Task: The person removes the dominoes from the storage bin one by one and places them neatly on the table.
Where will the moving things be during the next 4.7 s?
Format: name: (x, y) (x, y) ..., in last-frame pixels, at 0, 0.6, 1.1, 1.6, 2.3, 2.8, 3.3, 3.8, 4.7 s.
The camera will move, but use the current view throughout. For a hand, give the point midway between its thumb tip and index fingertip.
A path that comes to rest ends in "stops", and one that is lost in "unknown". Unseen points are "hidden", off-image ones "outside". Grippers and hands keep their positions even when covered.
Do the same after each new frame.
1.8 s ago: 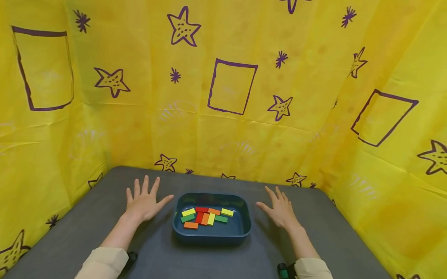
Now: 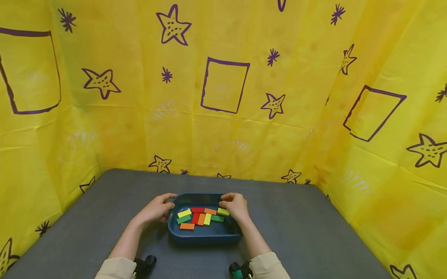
yellow domino: (223, 212) (221, 211) (220, 210) (220, 211) (219, 212) (219, 209) (220, 204) (225, 193) (251, 191)
right hand: (218, 202) (219, 213) (221, 214) (219, 214) (218, 214) (218, 212) (219, 207) (224, 196) (250, 194)

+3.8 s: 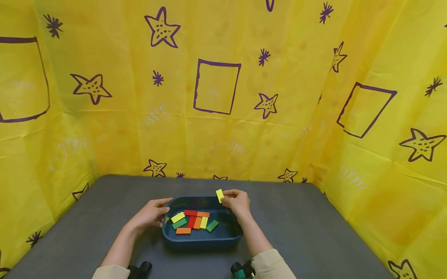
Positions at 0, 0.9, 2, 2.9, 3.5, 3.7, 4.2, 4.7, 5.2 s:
yellow domino: (220, 195) (246, 192) (250, 205) (250, 206) stops
right hand: (219, 198) (245, 195) (250, 208) (251, 210) (252, 207) (251, 204) (245, 194) (233, 191) (219, 199)

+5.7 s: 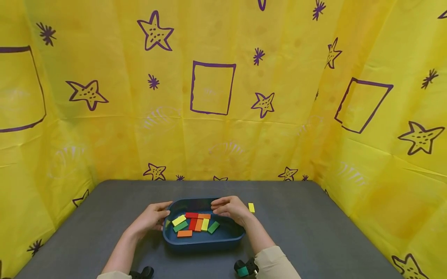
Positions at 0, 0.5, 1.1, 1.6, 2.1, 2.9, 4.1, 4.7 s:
green domino: (213, 227) (213, 227) (214, 228) (214, 229) (213, 227) (211, 220) (229, 193) (248, 191)
right hand: (210, 209) (212, 223) (213, 229) (213, 230) (212, 229) (212, 222) (231, 196) (249, 195)

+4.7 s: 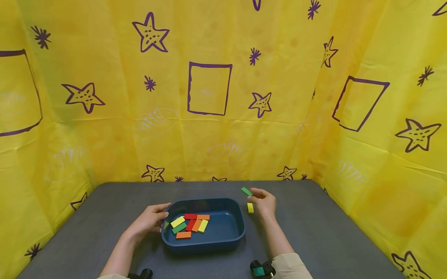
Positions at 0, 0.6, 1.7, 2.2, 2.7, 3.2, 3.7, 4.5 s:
green domino: (247, 191) (255, 196) (260, 207) stops
right hand: (247, 195) (256, 199) (261, 209) (260, 211) (260, 212) (260, 210) (257, 201) (235, 192)

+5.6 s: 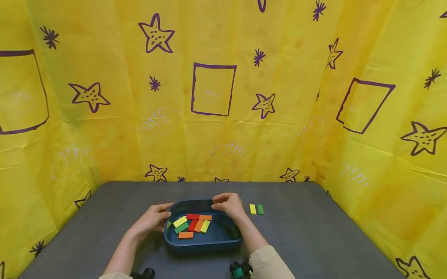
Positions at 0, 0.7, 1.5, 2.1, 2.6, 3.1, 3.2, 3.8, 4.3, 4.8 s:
orange domino: (205, 218) (205, 218) (205, 218) (205, 218) (206, 218) (206, 217) (206, 217) (206, 216) (206, 211) (212, 204)
right hand: (209, 205) (208, 214) (208, 219) (207, 220) (207, 221) (207, 220) (207, 221) (207, 220) (206, 215) (212, 208)

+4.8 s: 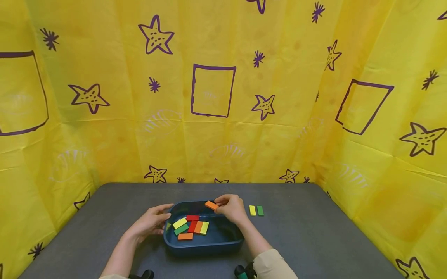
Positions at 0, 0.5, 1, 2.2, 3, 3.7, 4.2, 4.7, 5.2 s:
orange domino: (212, 205) (222, 198) (235, 191) (266, 201) (268, 207) (266, 210) stops
right hand: (212, 209) (222, 201) (235, 195) (266, 204) (269, 211) (268, 213) (268, 213) (270, 212) (270, 208)

